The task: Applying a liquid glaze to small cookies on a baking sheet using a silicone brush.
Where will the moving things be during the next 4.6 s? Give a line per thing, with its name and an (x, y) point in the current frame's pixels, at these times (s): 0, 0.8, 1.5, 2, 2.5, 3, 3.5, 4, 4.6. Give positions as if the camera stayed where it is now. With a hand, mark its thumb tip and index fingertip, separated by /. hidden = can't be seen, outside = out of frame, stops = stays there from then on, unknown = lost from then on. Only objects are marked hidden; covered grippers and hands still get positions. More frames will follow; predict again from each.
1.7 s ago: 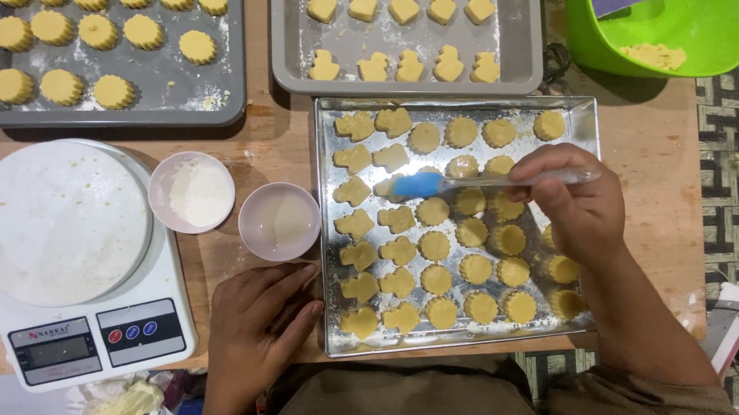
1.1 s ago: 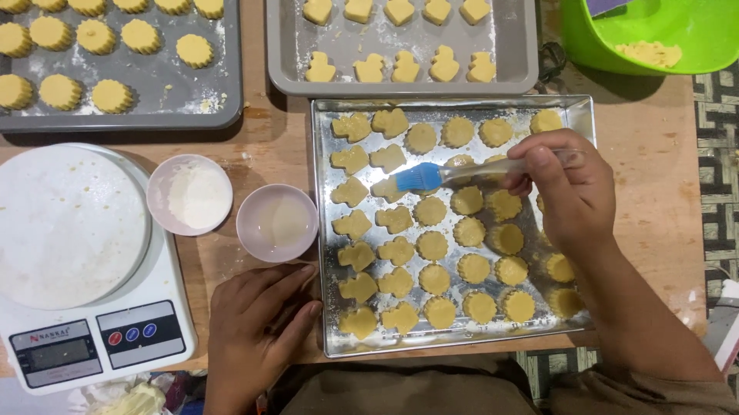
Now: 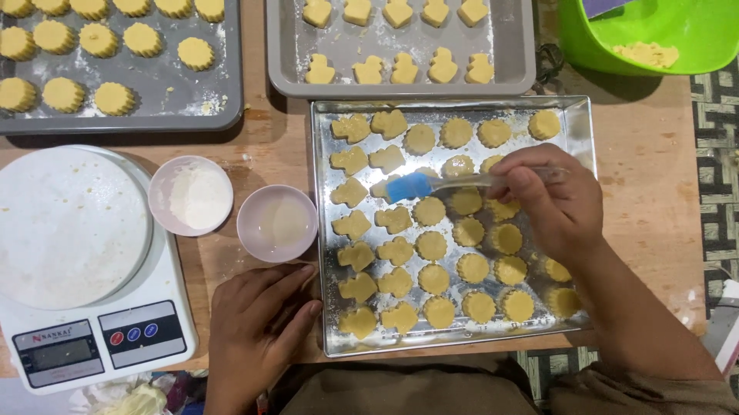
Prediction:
blue silicone brush with clear handle: (473, 181) (478, 169) (459, 185) (470, 175) (453, 195) (462, 189) (476, 183) (490, 169) (475, 180)
right hand: (518, 171)/(496, 168) (527, 155)/(507, 156) (502, 186)/(481, 179) (520, 179)/(500, 170) (496, 202)/(472, 194) (502, 192)/(477, 185) (524, 185)/(499, 179) (543, 159)/(519, 160) (532, 181)/(510, 173)

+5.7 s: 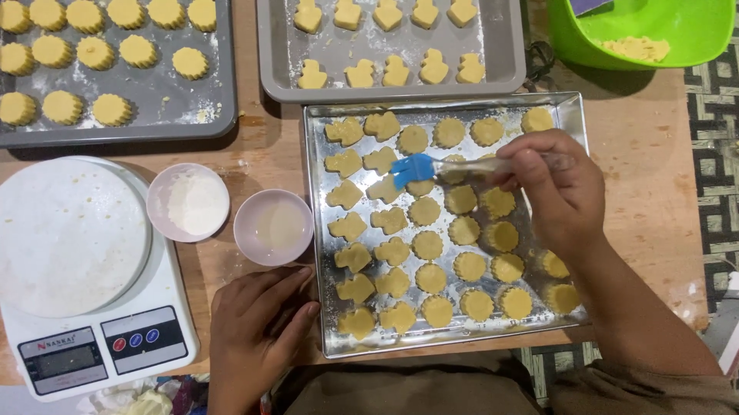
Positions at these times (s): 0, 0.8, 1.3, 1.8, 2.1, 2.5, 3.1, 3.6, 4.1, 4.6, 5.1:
blue silicone brush with clear handle: (479, 166) (472, 170) (455, 179) (466, 176) (471, 175) (478, 173) (521, 143) (554, 130) (541, 141) (456, 197) (445, 210)
left hand: (314, 305)/(309, 271) (316, 305)/(309, 273) (314, 305)/(308, 271) (315, 305)/(309, 271) (315, 305)/(309, 271) (315, 304)/(309, 270) (315, 305)/(308, 270) (314, 304)/(307, 268) (314, 305)/(308, 268) (396, 203)/(411, 157) (421, 208)/(416, 183)
right hand: (524, 154)/(505, 155) (524, 155)/(509, 158) (496, 164)/(481, 166) (508, 157)/(493, 161) (514, 153)/(502, 159) (520, 151)/(508, 157) (586, 127)/(574, 132) (659, 143)/(626, 131) (647, 160)/(619, 146) (499, 257)/(498, 246) (487, 238)/(494, 220)

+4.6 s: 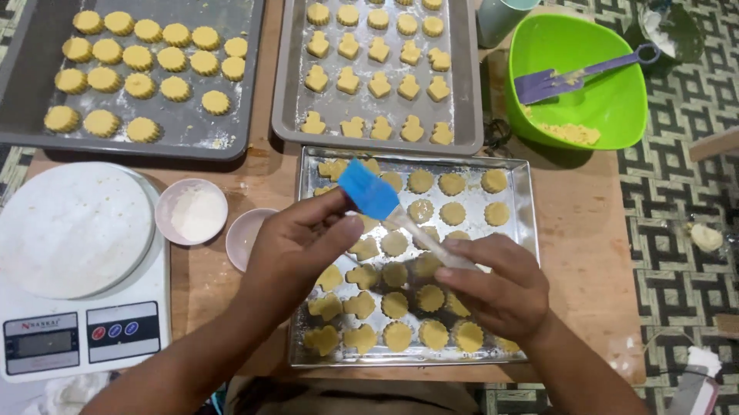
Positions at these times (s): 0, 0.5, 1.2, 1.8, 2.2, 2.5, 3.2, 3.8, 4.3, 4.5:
blue silicone brush with clear handle: (413, 228) (402, 237) (420, 229) (422, 227) (422, 226) (423, 227) (425, 227) (428, 226) (436, 222) (438, 220)
left hand: (359, 221)/(377, 190) (380, 230)/(380, 212) (373, 225)/(377, 209) (373, 225)/(378, 205) (374, 223)/(378, 207) (374, 224)/(374, 214) (371, 221)/(374, 215) stops
right hand: (445, 282)/(443, 271) (437, 266)/(443, 250) (453, 259)/(464, 246) (454, 257)/(463, 243) (451, 257)/(459, 245) (453, 253)/(462, 236) (453, 252)/(462, 237) (463, 250)/(471, 237) (467, 248)/(477, 235) (470, 248)/(481, 235)

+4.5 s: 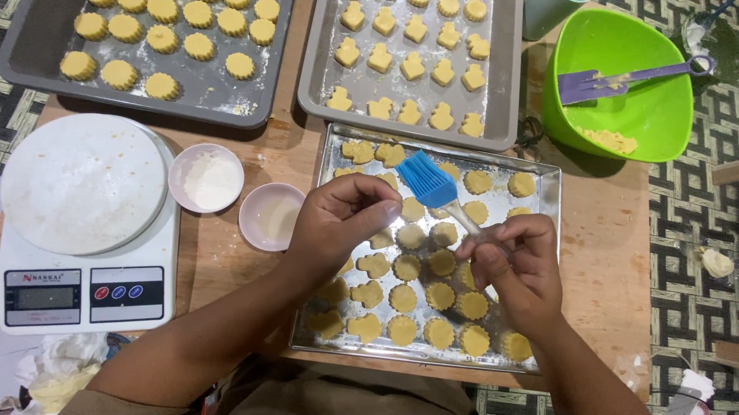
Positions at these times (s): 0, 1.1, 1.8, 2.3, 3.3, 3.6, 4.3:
blue silicone brush with clear handle: (461, 216) (382, 283) (369, 291) (481, 165) (455, 163) (427, 180) (426, 187)
left hand: (394, 208)/(400, 203) (345, 290)/(345, 289) (336, 284)/(344, 275) (306, 312)/(303, 280) (308, 307)/(307, 274) stops
right hand: (491, 248)/(505, 236) (427, 313)/(399, 278) (407, 316)/(379, 288) (519, 222)/(503, 199) (476, 137)/(468, 148) (445, 153)/(435, 169) (446, 166)/(440, 176)

